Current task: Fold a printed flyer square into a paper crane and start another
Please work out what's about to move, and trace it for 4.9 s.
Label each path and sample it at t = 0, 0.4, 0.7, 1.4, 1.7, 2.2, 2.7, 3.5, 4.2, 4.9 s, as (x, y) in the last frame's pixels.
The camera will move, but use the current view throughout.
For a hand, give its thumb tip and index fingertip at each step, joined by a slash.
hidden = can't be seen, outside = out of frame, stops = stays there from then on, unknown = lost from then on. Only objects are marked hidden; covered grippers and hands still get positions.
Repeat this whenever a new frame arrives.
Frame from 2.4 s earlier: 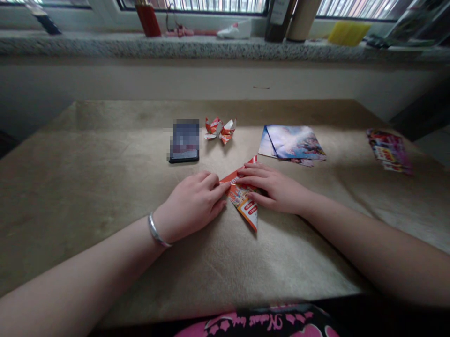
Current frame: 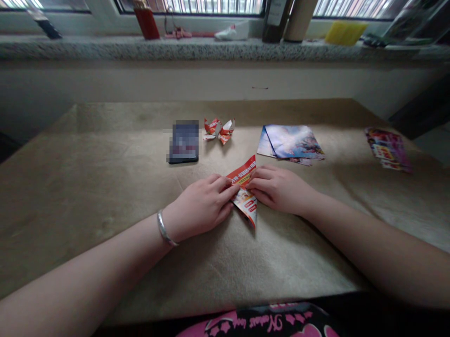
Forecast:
right hand: (251, 191)/(250, 192) (257, 190)/(242, 188) (263, 188)/(253, 191) (266, 189)/(255, 191) (262, 190)/(259, 189) (263, 183)/(258, 182) (263, 192)/(263, 195) (264, 176)/(257, 172) (265, 174)/(258, 166) (261, 167)/(260, 165)

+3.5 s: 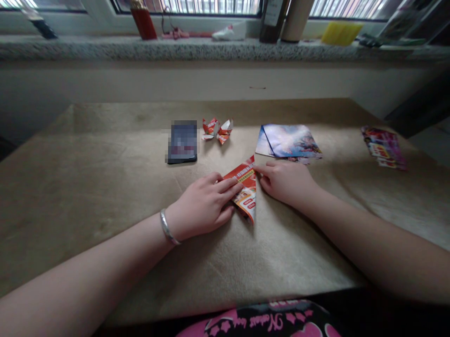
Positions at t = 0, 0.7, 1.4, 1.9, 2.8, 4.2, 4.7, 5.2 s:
red and blue printed flyer square: (244, 187) (245, 187) (244, 188) (244, 187) (245, 186) (244, 188) (244, 178) (241, 173)
right hand: (262, 175)/(255, 171) (263, 173)/(256, 165) (259, 166)/(258, 164) (263, 175)/(255, 170) (270, 202)/(257, 208) (266, 190)/(256, 193) (255, 186)/(252, 180) (252, 187)/(246, 187)

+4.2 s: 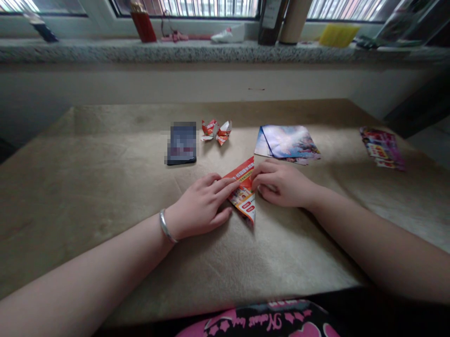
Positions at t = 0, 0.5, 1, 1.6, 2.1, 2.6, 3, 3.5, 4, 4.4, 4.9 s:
red and blue printed flyer square: (243, 188) (242, 179) (239, 173) (241, 170) stops
left hand: (232, 208)/(241, 185) (235, 209)/(245, 195) (229, 193)/(235, 192) (226, 191)/(233, 189) (227, 192)/(236, 186) (218, 192)/(231, 187) (216, 188)/(222, 189) (209, 187)/(214, 191) (211, 186)/(214, 185) (225, 194)/(236, 185) (219, 191)/(230, 187)
right hand: (264, 190)/(254, 193) (253, 187)/(250, 181) (250, 187)/(244, 188) (253, 189)/(247, 185) (251, 188)/(241, 186) (254, 186)/(243, 186) (254, 186)/(242, 186) (255, 187)/(244, 186) (255, 187)/(245, 186) (250, 189)/(235, 185) (262, 185)/(247, 184)

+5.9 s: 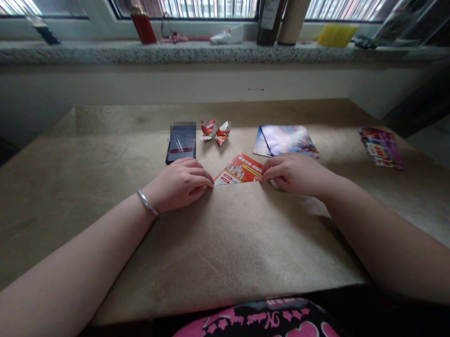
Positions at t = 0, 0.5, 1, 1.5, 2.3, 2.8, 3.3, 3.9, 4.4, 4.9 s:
red and blue printed flyer square: (242, 170) (243, 171) (243, 171) (242, 171) (240, 171) (239, 164) (236, 163) (236, 170) (238, 183) (232, 171)
left hand: (206, 186)/(213, 190) (202, 184)/(210, 191) (201, 183)/(208, 191) (208, 182)/(213, 179) (214, 182)/(219, 172) (211, 178)/(217, 164) (211, 177)/(218, 174) (212, 182)/(220, 182) (217, 191)/(224, 189) (222, 193)/(224, 190)
right hand: (274, 177)/(261, 184) (288, 173)/(275, 182) (296, 171)/(284, 182) (273, 170)/(269, 170) (255, 176)/(253, 165) (259, 165)/(253, 159) (259, 166)/(254, 166) (259, 173)/(252, 177) (254, 193)/(243, 184) (251, 201)/(240, 189)

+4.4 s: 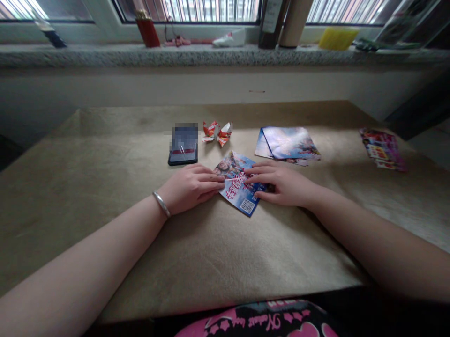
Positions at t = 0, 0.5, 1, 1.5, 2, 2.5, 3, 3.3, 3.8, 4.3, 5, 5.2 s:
red and blue printed flyer square: (240, 183) (235, 172) (233, 176) (234, 189) (237, 178) (238, 169) (237, 174) (235, 171) (238, 172) (238, 174) (232, 168) (233, 169)
left hand: (220, 191)/(227, 189) (224, 193)/(227, 191) (222, 202)/(231, 186) (207, 195)/(225, 182) (210, 187)/(211, 187) (224, 176)/(218, 169) (220, 185)/(213, 186) (219, 182)/(212, 178) (225, 188)/(238, 186) (201, 186)/(208, 190) (206, 176)/(210, 164) (212, 183)/(218, 179)
right hand: (255, 193)/(245, 184) (253, 201)/(242, 189) (263, 191)/(253, 197) (270, 187)/(261, 195) (262, 184)/(260, 185) (247, 176)/(254, 175) (255, 185)/(260, 186) (254, 177)/(255, 175) (248, 181)/(249, 158) (267, 183)/(259, 168) (263, 178)/(259, 177) (263, 181)/(257, 183)

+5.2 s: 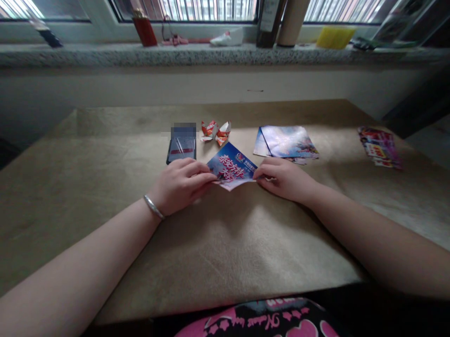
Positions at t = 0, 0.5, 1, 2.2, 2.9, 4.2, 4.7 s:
red and blue printed flyer square: (231, 169) (229, 182) (227, 179) (226, 172) (225, 171) (225, 172) (226, 168)
left hand: (210, 183)/(216, 179) (216, 196)/(225, 187) (221, 211)/(230, 199) (222, 187)/(220, 190) (218, 184)/(209, 188) (215, 195)/(215, 187) (216, 190)/(216, 183)
right hand: (261, 180)/(255, 183) (255, 196)/(249, 192) (250, 197)/(244, 195) (251, 192)/(249, 193) (247, 189)/(237, 187) stops

